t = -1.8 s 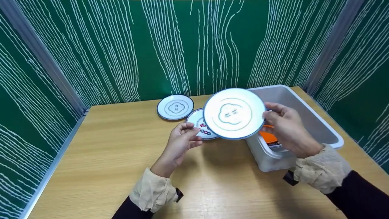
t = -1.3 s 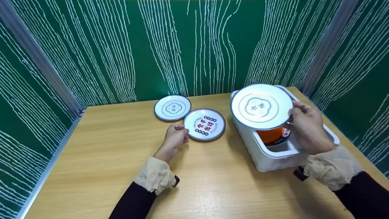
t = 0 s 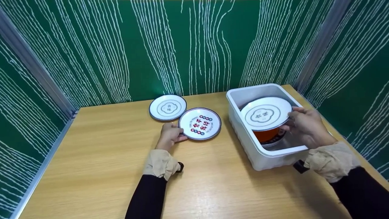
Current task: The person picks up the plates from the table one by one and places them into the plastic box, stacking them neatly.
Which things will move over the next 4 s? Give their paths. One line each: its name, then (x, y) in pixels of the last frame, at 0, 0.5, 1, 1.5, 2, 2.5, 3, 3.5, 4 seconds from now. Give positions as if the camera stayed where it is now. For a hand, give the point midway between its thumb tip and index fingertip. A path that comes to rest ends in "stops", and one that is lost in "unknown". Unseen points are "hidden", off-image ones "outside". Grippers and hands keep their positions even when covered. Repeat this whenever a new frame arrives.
white plate with blue flower outline: (266, 114) (265, 121) (263, 124) (263, 125) (263, 127) (263, 127) (263, 127) (263, 127) hidden
white plate with red characters: (200, 123) (199, 123) (194, 121) (190, 110) (211, 99) (249, 110) (267, 107) (272, 110) (268, 115)
left hand: (189, 127) (190, 126) (187, 122) (183, 113) (200, 104) (233, 113) (228, 111) (183, 112) (164, 115)
right hand: (296, 109) (292, 113) (286, 114) unknown

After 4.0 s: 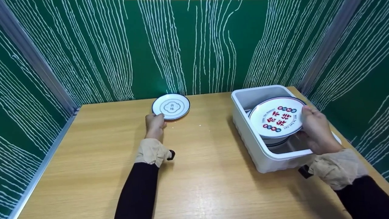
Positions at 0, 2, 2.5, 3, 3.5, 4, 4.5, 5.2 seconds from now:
white plate with red characters: (278, 117) (271, 125) (271, 131) (271, 131) (271, 131) (271, 131) hidden hidden
white plate with blue flower outline: (171, 106) (181, 99) (214, 99) (249, 113) (268, 114) (280, 111) (277, 116) (270, 121)
left hand: (168, 114) (174, 106) (200, 105) (229, 118) (239, 122) (232, 121) (245, 124) (260, 131)
right hand: (310, 104) (293, 109) (290, 107) (286, 108) (297, 106) (311, 104) (303, 111) (301, 115)

